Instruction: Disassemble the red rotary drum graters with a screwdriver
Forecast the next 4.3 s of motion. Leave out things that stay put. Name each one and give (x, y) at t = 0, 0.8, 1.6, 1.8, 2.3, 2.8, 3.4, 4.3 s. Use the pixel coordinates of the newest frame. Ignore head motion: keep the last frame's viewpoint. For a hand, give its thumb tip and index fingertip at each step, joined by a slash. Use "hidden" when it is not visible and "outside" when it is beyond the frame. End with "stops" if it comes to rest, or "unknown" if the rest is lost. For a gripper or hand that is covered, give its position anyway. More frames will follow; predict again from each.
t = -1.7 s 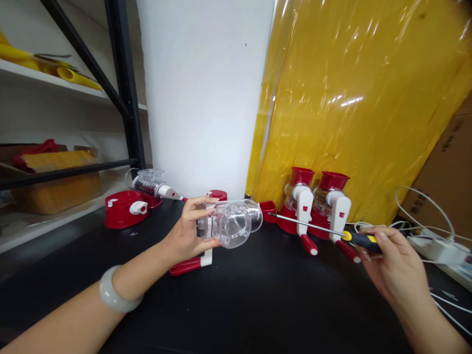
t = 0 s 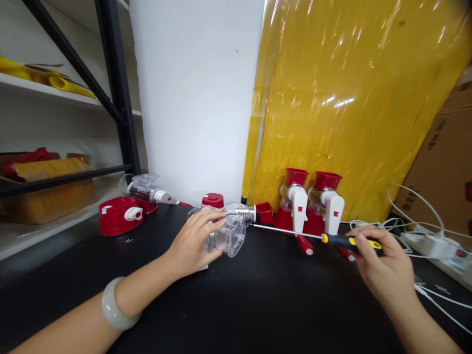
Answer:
black and yellow screwdriver: (323, 238) (310, 238) (304, 240) (301, 239) (307, 242) (311, 240) (307, 239) (311, 236)
left hand: (221, 242)/(228, 224) (225, 249)/(234, 229) (220, 247)/(233, 232) (220, 248)/(232, 230) (223, 250)/(234, 228) (224, 254)/(236, 233) (223, 251)/(235, 230) (224, 251)/(235, 230)
right hand: (353, 235)/(355, 237) (338, 238)/(341, 233) (333, 240)/(327, 241) (333, 243)/(329, 241) (342, 237)/(330, 237) (355, 230)/(337, 230) (346, 234)/(335, 233) (359, 236)/(349, 229)

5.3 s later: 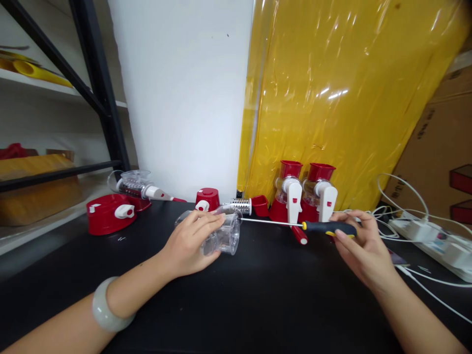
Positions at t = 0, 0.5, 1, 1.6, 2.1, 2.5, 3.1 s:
right hand: (341, 231)/(349, 216) (334, 228)/(334, 219) (331, 225)/(328, 216) (333, 228)/(327, 221) (336, 230)/(329, 223) (355, 223)/(334, 220) (368, 230)/(332, 227)

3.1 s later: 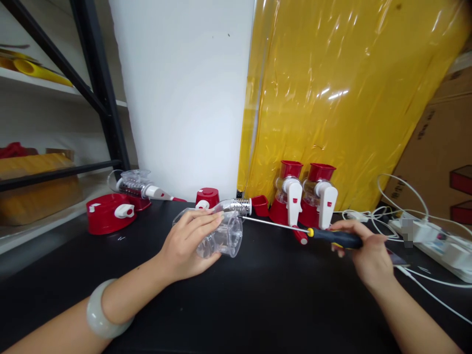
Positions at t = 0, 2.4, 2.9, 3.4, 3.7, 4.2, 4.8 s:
black and yellow screwdriver: (308, 232) (314, 227) (315, 227) (315, 228) (306, 236) (303, 243) (308, 243)
small metal screw: hidden hidden hidden (248, 226) (247, 242) (247, 257) (246, 259)
left hand: (218, 243)/(225, 220) (219, 245)/(229, 223) (218, 244)/(229, 223) (214, 240)/(226, 217) (222, 252)/(230, 224) (235, 261)/(240, 229) (243, 264)/(240, 256)
right hand: (369, 231)/(333, 227) (357, 225)/(343, 224) (358, 223)/(347, 223) (355, 223)/(344, 223) (341, 223)/(334, 227) (332, 225)/(328, 230) (339, 224)/(331, 230)

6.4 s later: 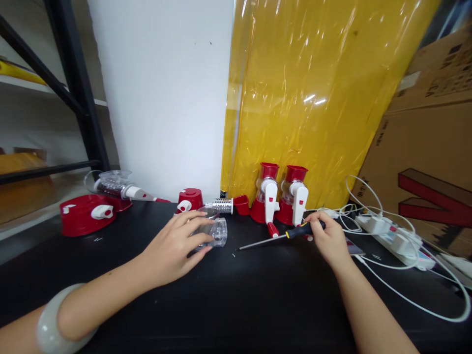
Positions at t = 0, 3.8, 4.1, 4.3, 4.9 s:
clear plastic grater housing: (206, 232) (200, 254) (200, 254) (204, 250) (204, 205)
black and yellow screwdriver: (285, 235) (282, 237) (284, 233) (285, 232) (292, 224)
right hand: (311, 218)/(306, 223) (307, 218)/(304, 225) (312, 216)/(307, 222) (311, 217)/(306, 222) (324, 213)/(317, 217)

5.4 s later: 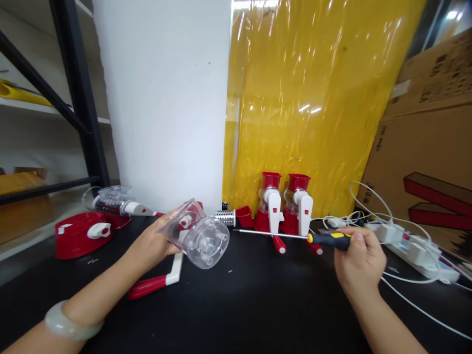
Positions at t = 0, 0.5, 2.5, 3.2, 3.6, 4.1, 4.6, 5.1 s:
clear plastic grater housing: (197, 235) (209, 242) (208, 248) (207, 244) (207, 247) (207, 246) stops
black and yellow screwdriver: (308, 238) (301, 242) hidden (287, 231) stops
left hand: (185, 241)/(186, 211) (187, 250)/(192, 223) (187, 260)/(187, 243) (185, 257)/(186, 241) (185, 258)/(188, 240) (184, 258)/(187, 241) (184, 258)/(186, 239) (184, 256)/(188, 235)
right hand: (355, 232)/(342, 235) (355, 244)/(342, 243) unknown

